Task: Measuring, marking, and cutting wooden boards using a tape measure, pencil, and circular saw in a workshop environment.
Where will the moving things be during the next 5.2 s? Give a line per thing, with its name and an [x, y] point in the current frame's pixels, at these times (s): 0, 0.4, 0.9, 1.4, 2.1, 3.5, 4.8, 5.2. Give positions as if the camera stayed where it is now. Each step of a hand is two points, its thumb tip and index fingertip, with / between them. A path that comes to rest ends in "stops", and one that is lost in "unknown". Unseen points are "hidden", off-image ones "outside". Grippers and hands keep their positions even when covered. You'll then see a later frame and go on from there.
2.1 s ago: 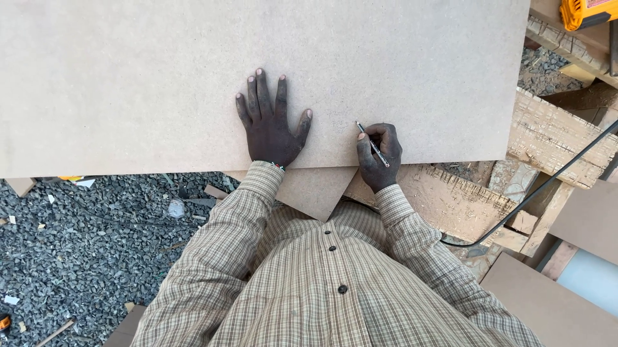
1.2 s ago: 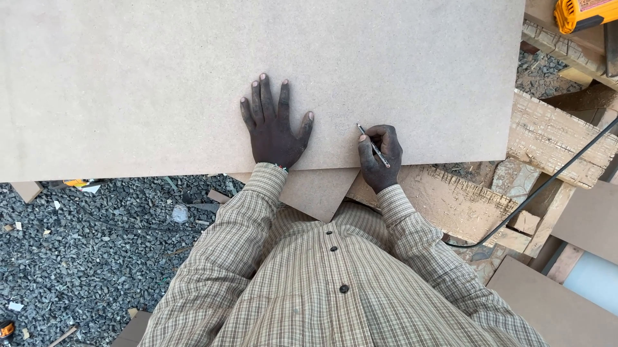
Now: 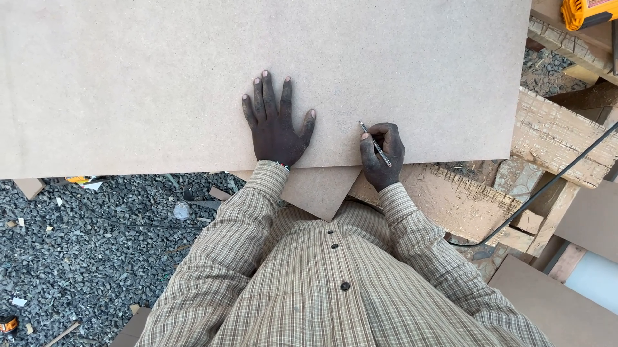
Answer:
white pencil: [376, 144] [375, 143] [376, 143] [375, 144] [375, 143] [512, 117] [271, 86] [270, 83]
long rectangular MDF board: [261, 77] [261, 77] [261, 77] [261, 77] [261, 77] [271, 83] outside outside
left hand: [313, 112]/[288, 78] [313, 111]/[288, 77] [312, 111]/[289, 78] [312, 112]/[289, 78] [311, 111]/[288, 78] [322, 159]/[280, 125] [145, 89]/[105, 41] [170, 100]/[143, 55]
right hand: [366, 133]/[372, 132] [367, 132]/[371, 132] [366, 132]/[371, 131] [366, 133]/[371, 132] [365, 132]/[370, 132] [485, 106]/[518, 98] [245, 96]/[266, 62] [243, 95]/[260, 60]

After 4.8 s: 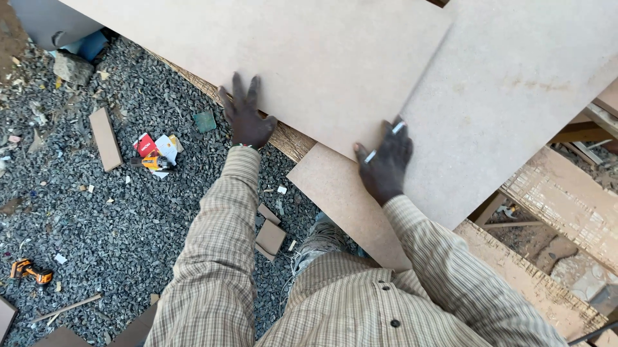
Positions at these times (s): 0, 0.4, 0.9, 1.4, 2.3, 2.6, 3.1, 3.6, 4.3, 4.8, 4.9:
white pencil: [384, 142] [386, 140] [513, 169] [556, 166] outside [557, 205] [485, 209] outside [481, 194] hidden hidden
long rectangular MDF board: [266, 43] [251, 41] [298, 39] stops
orange and black tape measure: outside outside outside outside [614, 171] [514, 201] [461, 250] [398, 299] [443, 260] [408, 306] [404, 307]
left hand: [274, 118]/[258, 75] [292, 131]/[285, 92] [344, 174]/[310, 152] [434, 198]/[412, 172] [536, 191]/[525, 182] [490, 169]/[487, 183] [472, 220]/[452, 227] [388, 270]/[393, 279] [455, 240]/[460, 252] [386, 274]/[392, 290] [379, 281]/[385, 292]
right hand: [358, 144]/[387, 121] [360, 144]/[383, 118] [483, 170]/[507, 149] outside [594, 178]/outside [528, 211]/[537, 186] [481, 219]/[471, 216] outside [493, 198]/[467, 203] outside outside

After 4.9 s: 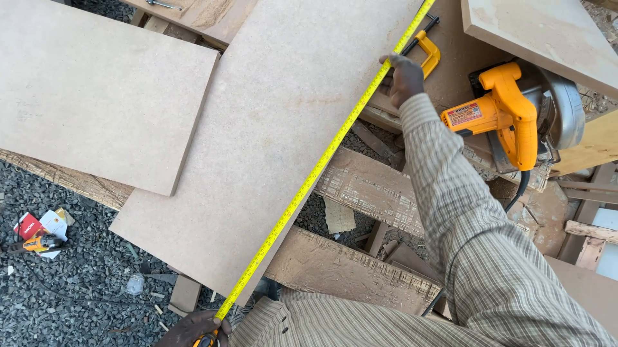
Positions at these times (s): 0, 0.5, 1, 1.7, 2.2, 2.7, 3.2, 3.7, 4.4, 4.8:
white pencil: hidden hidden hidden hidden hidden hidden [352, 147] [287, 176] [259, 188] [264, 184]
orange and black tape measure: [206, 340] [220, 329] [234, 322] [239, 322] [240, 322] [227, 330] [228, 333] [225, 331] [223, 317] [228, 312]
left hand: [222, 316]/[231, 326] [237, 304]/[243, 317] [248, 296]/[255, 311] [251, 297]/[258, 312] [250, 298]/[258, 313] [242, 299]/[245, 317] [239, 297]/[248, 302] [239, 295]/[248, 302] [255, 302]/[260, 308] [255, 305]/[261, 311]
right hand: [393, 56]/[382, 58] [385, 59]/[385, 56] [395, 54]/[388, 49] [390, 59]/[385, 55] [385, 59]/[378, 54] [379, 75]/[387, 69] [362, 130]/[341, 143] [268, 191]/[271, 185] [241, 195]/[243, 192] [246, 192]/[246, 191]

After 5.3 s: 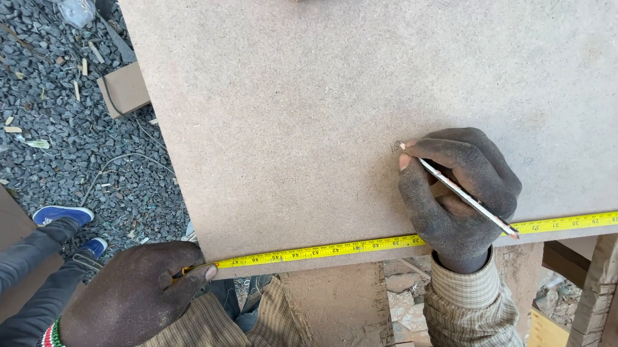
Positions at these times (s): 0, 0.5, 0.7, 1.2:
white pencil: [460, 191] [469, 191] [469, 189] [478, 190]
left hand: [211, 271]/[215, 272] [208, 269]/[211, 269] [209, 270]/[210, 270] [206, 273]/[202, 278]
right hand: [405, 154]/[407, 154] [411, 154]/[415, 152] [416, 150]/[418, 149] [423, 148]/[423, 149]

